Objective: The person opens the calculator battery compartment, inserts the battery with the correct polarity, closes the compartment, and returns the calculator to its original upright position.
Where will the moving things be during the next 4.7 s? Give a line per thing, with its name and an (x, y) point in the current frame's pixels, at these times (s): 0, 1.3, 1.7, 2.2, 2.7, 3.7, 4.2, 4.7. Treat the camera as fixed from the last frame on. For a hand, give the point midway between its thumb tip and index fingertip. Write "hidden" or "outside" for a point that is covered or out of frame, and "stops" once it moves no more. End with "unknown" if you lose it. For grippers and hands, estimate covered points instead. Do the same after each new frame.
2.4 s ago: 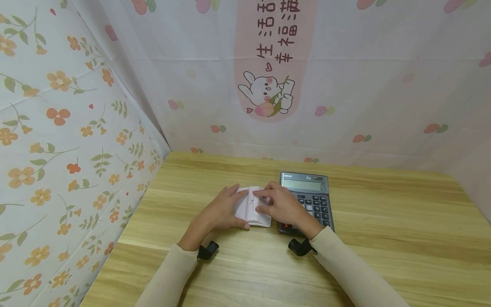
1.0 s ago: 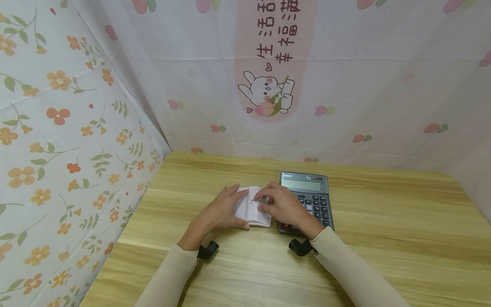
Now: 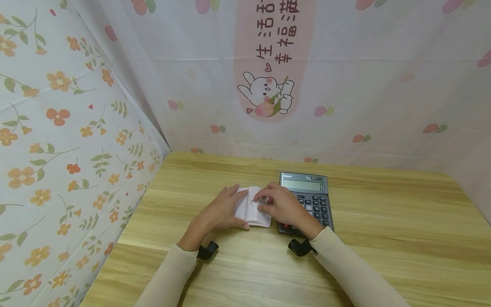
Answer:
left hand: (251, 209) (251, 209) (256, 212) (260, 212) (255, 211) (237, 208) stops

